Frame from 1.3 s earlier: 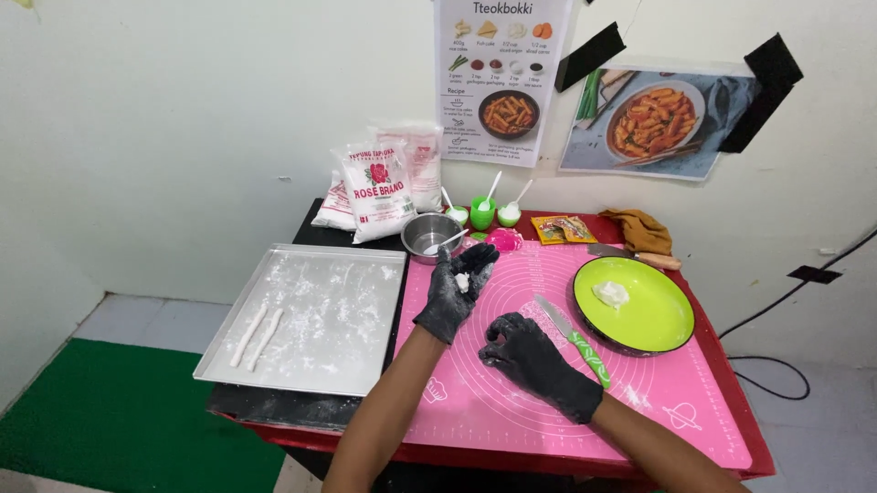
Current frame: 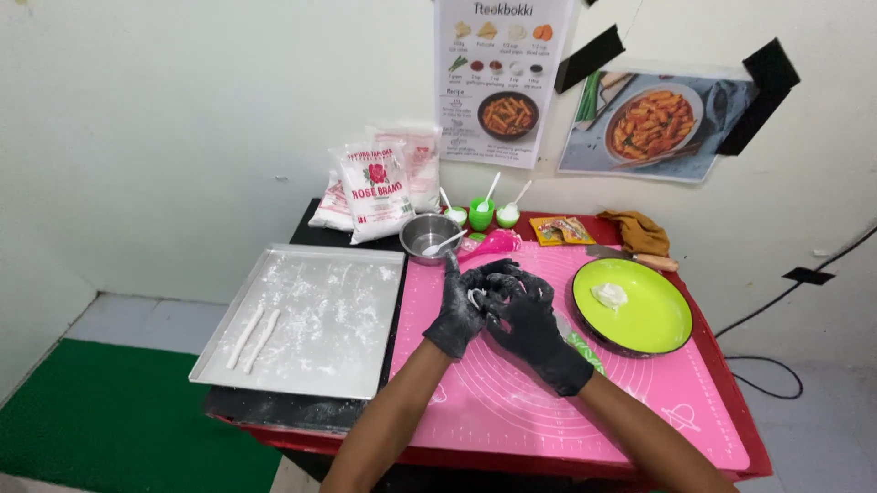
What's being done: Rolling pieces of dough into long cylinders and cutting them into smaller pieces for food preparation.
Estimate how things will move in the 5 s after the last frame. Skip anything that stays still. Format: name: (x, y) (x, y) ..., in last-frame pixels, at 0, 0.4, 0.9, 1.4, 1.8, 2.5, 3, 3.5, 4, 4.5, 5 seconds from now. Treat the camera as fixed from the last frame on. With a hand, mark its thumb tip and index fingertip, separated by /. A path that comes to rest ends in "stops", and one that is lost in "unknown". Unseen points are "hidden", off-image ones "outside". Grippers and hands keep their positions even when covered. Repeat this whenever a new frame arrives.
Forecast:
small white dough piece: (476, 297) (482, 291) (479, 291) (484, 296) (479, 304) (485, 308) (484, 301) (483, 294) (475, 295) (477, 299) (490, 312)
left hand: (460, 254)/(507, 259) (464, 240)/(504, 252) (453, 241)/(504, 243) (442, 248)/(519, 251) (452, 253)/(511, 266) (457, 252)/(519, 270) (446, 248)/(525, 255) (441, 248)/(515, 246) (445, 252)/(510, 242) (450, 245)/(515, 249) (483, 250)/(526, 286)
right hand: (479, 311)/(474, 297) (504, 295)/(495, 285) (486, 299)/(484, 287) (489, 302)/(485, 281) (489, 306)/(485, 295) (479, 295)/(479, 285) (485, 310)/(477, 297) (492, 298)/(492, 276) (484, 310)/(478, 291) (486, 302)/(484, 278) (488, 311)/(494, 281)

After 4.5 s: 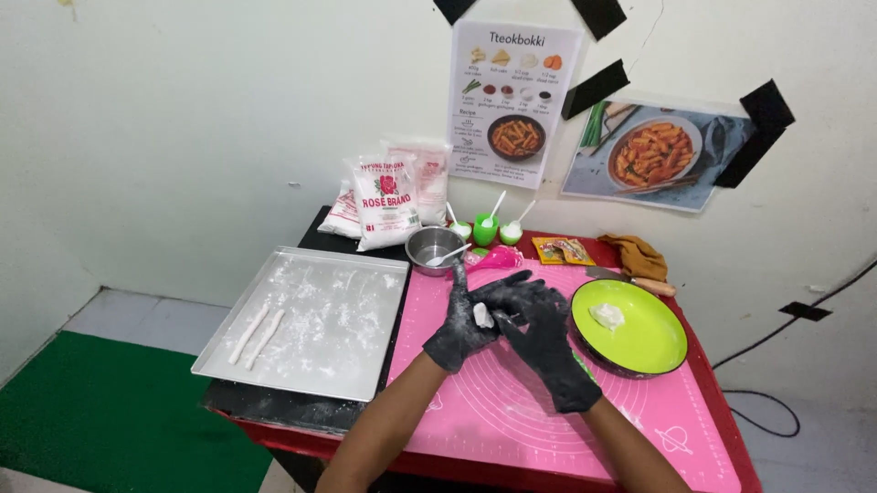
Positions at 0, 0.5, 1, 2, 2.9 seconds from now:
small white dough piece: (482, 315) (494, 328) (496, 329) (500, 335) (395, 270)
left hand: (459, 260)/(522, 268) (491, 266)/(532, 303) (487, 261)/(548, 295) (499, 268)/(563, 295) (343, 257)/(396, 219)
right hand: (491, 318)/(490, 295) (493, 328)/(499, 298) (495, 325)/(496, 299) (494, 332)/(496, 304) (451, 239)/(446, 218)

